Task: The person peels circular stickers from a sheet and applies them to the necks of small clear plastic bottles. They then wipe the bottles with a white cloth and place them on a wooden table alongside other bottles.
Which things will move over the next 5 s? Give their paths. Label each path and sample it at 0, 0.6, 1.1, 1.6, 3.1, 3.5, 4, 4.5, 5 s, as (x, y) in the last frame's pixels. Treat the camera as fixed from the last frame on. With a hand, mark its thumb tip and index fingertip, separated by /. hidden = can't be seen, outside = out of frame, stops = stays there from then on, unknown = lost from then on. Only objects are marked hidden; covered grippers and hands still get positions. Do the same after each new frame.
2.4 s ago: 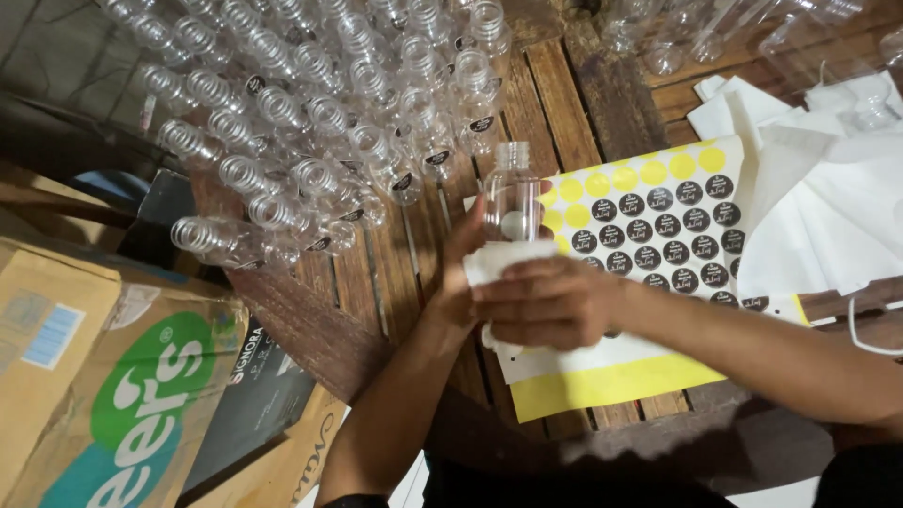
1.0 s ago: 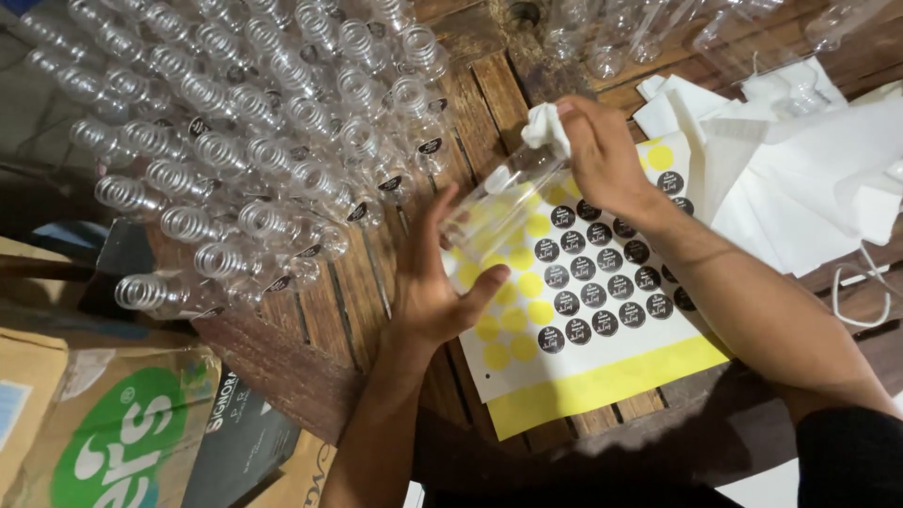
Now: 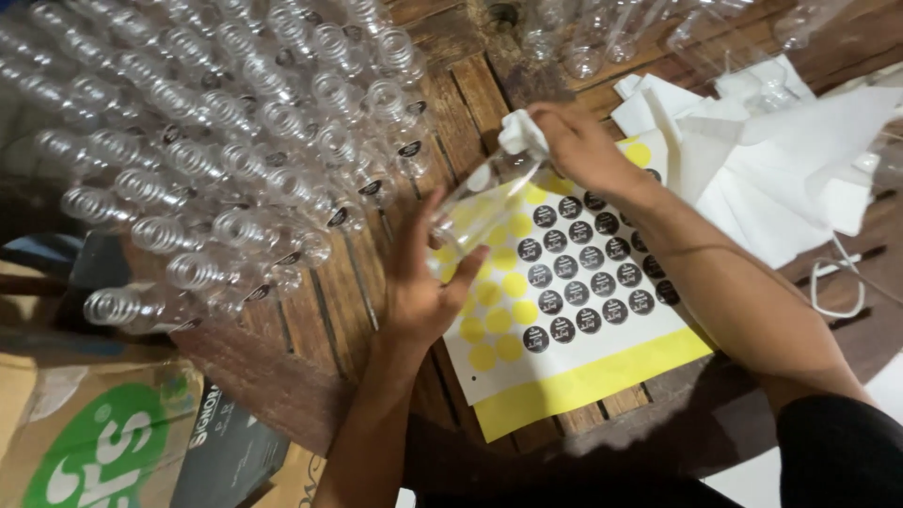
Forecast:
clear plastic bottle with round black sticker: (487, 202) (452, 254) (440, 261) (455, 266) (475, 256) (463, 263) (459, 260) (444, 256) (445, 262)
white wiping cloth: (522, 134) (472, 216) (448, 247) (454, 230) (477, 171) (452, 227) (445, 188) (433, 242) (441, 231)
left hand: (483, 248)/(437, 191) (391, 212)/(425, 189) (416, 203)/(440, 184) (431, 247)/(436, 261) (425, 223)/(455, 224) (428, 222)/(438, 250) (419, 234)/(441, 231) (382, 219)/(428, 204) (419, 241)/(410, 181)
right hand: (538, 123)/(519, 134) (469, 217)/(461, 195) (449, 247)/(418, 256) (448, 279)/(404, 282) (457, 313)/(434, 314) (464, 295)/(440, 289) (448, 278)/(433, 276) (458, 307)/(442, 289) (473, 224)/(475, 173)

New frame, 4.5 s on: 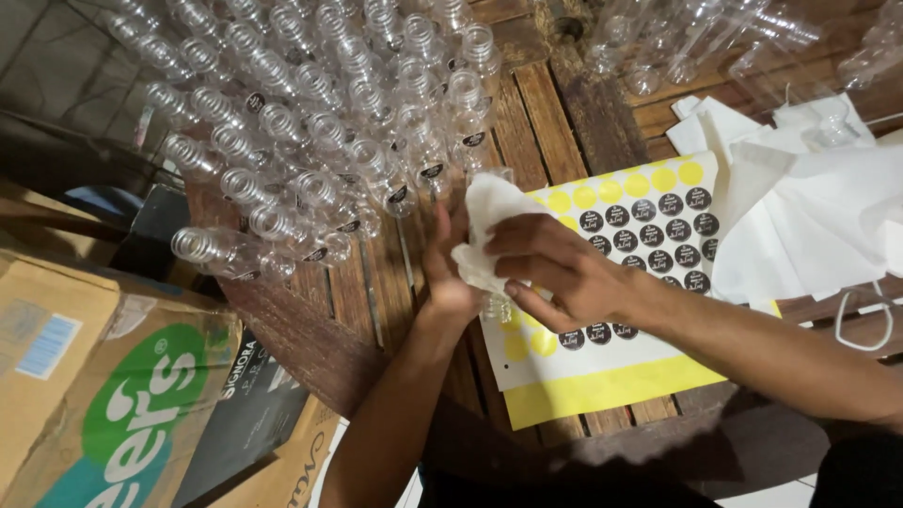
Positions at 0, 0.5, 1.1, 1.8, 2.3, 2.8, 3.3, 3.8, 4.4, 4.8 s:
clear plastic bottle with round black sticker: (491, 247) (495, 250) (492, 243) (492, 242) (519, 256) (505, 251) (512, 251) (508, 250) (472, 229) (501, 249)
white wiping cloth: (494, 226) (498, 219) (520, 203) (550, 160) (554, 161) (547, 153) (555, 150) (519, 172) (535, 174) (508, 211)
left hand: (438, 205)/(482, 195) (475, 226)/(470, 171) (490, 216)/(469, 169) (502, 235)/(493, 193) (546, 269)/(543, 209) (523, 251)/(526, 192) (536, 263)/(526, 194) (535, 254)/(521, 196) (491, 212)/(485, 190) (457, 206)/(499, 195)
right hand: (511, 289)/(496, 271) (531, 215)/(540, 167) (561, 201)/(535, 182) (587, 153)/(584, 144) (590, 152)/(590, 136) (564, 160)/(552, 150) (558, 170)/(559, 156) (552, 183)/(550, 174) (558, 196)/(552, 152) (535, 222)/(527, 197)

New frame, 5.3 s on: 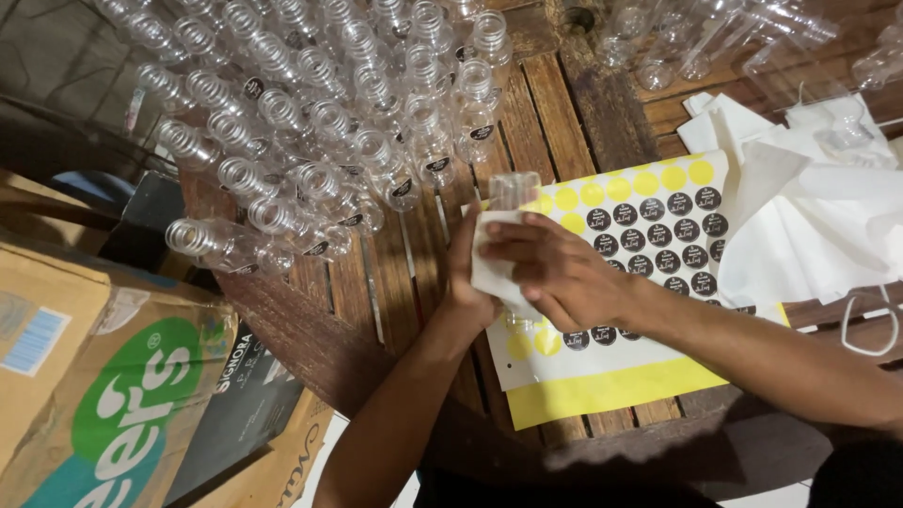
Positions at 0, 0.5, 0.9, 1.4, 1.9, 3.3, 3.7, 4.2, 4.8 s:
clear plastic bottle with round black sticker: (516, 247) (517, 247) (512, 245) (512, 252) (515, 252) (527, 269) (511, 276) (570, 206) (529, 255)
white wiping cloth: (501, 261) (520, 276) (518, 273) (507, 305) (508, 315) (531, 230) (557, 233) (637, 151) (570, 287)
left hand: (472, 190)/(512, 206) (497, 230)/(525, 203) (530, 247)/(523, 208) (520, 252)/(533, 215) (497, 210)/(532, 198) (509, 224)/(549, 233) (518, 215)/(528, 206) (505, 231)/(510, 202) (467, 179)/(506, 180)
right hand: (524, 292)/(513, 285) (536, 299)/(522, 255) (556, 321)/(532, 261) (490, 306)/(464, 250) (476, 297)/(462, 284) (549, 127)/(496, 139) (538, 255)/(489, 218) (612, 137)/(604, 121) (557, 267)/(539, 272)

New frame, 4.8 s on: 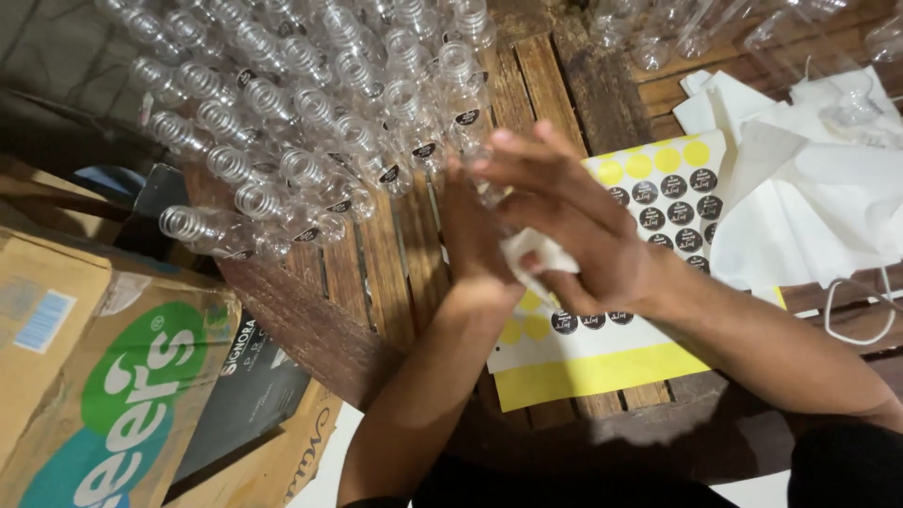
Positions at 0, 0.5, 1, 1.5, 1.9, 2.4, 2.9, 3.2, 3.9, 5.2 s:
clear plastic bottle with round black sticker: (511, 233) (505, 236) (512, 234) (508, 250) (498, 228) (505, 238) (514, 246) (520, 243) (510, 207) (517, 200)
white wiping cloth: (536, 260) (519, 303) (511, 263) (501, 244) (485, 254) (495, 190) (501, 188) (521, 162) (519, 143) (530, 106)
left hand: (448, 158)/(486, 158) (473, 144)/(506, 134) (484, 164)/(496, 163) (490, 192)/(497, 198) (477, 156)/(492, 183) (484, 172)/(532, 179) (514, 195)/(526, 186) (508, 168)/(520, 160) (469, 216)/(490, 219) (472, 212)/(542, 217)
right hand: (522, 240)/(508, 246) (504, 291)/(457, 252) (511, 229)/(471, 194) (496, 216)/(506, 212) (484, 249)/(471, 243) (483, 208)/(497, 115) (493, 180)/(464, 157) (516, 156)/(492, 135) (500, 190)/(470, 155) (539, 99)/(507, 85)

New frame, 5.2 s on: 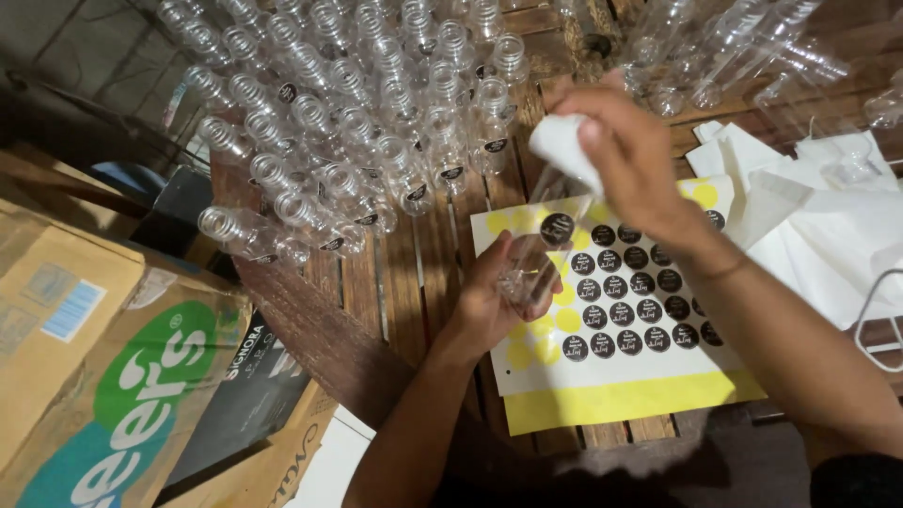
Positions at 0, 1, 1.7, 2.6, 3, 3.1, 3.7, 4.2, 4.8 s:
clear plastic bottle with round black sticker: (547, 233) (554, 206) (535, 206) (540, 215) (540, 219) (547, 213) (545, 215) (506, 234) (528, 315)
white wiping cloth: (567, 148) (609, 162) (589, 170) (605, 166) (603, 169) (607, 167) (605, 163) (623, 161) (549, 233)
left hand: (503, 240)/(567, 250) (520, 252)/(498, 197) (493, 248)/(463, 202) (509, 271)/(451, 194) (482, 259)/(460, 213) (496, 261)/(461, 207) (499, 263)/(462, 209) (435, 249)/(417, 198) (528, 259)/(540, 240)
right hand: (578, 143)/(546, 128) (627, 145)/(609, 181) (618, 153)/(599, 188) (635, 161)/(614, 183) (640, 161)/(613, 191) (644, 156)/(614, 184) (638, 157)/(612, 183) (643, 132)/(600, 135) (560, 218)/(526, 179)

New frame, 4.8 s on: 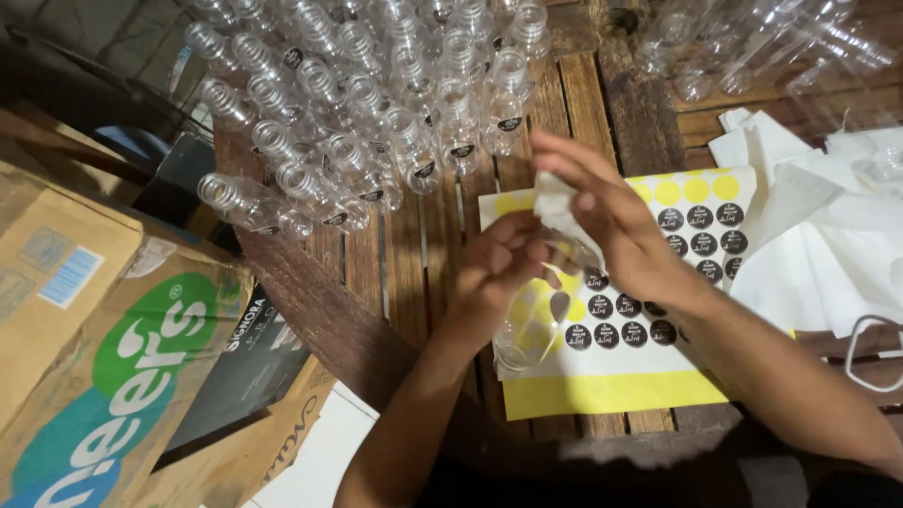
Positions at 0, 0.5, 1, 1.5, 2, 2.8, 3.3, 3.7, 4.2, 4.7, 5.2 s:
clear plastic bottle with round black sticker: (536, 299) (517, 287) (506, 283) (509, 282) (513, 282) (502, 294) (514, 300) (496, 300) (502, 203) (516, 271) (510, 259)
white wiping cloth: (564, 214) (521, 209) (511, 232) (514, 234) (517, 225) (485, 269) (521, 231) (529, 229) (584, 177) (502, 229) (513, 244)
left hand: (539, 241)/(554, 222) (508, 213)/(509, 203) (510, 236)/(491, 218) (514, 240)/(491, 218) (544, 241)/(507, 221) (472, 209)/(514, 217) (499, 226)/(508, 205) (503, 235)/(501, 218) (429, 213)/(439, 194) (476, 239)/(472, 202) (479, 259)/(487, 229)
right hand: (576, 199)/(543, 155) (559, 239)/(522, 194) (560, 242)/(520, 211) (552, 255)/(519, 206) (550, 239)/(511, 199) (525, 327)/(493, 304) (552, 231)/(513, 202) (551, 253)/(513, 208) (588, 209)/(578, 173) (516, 300)/(496, 222) (536, 263)/(506, 219)

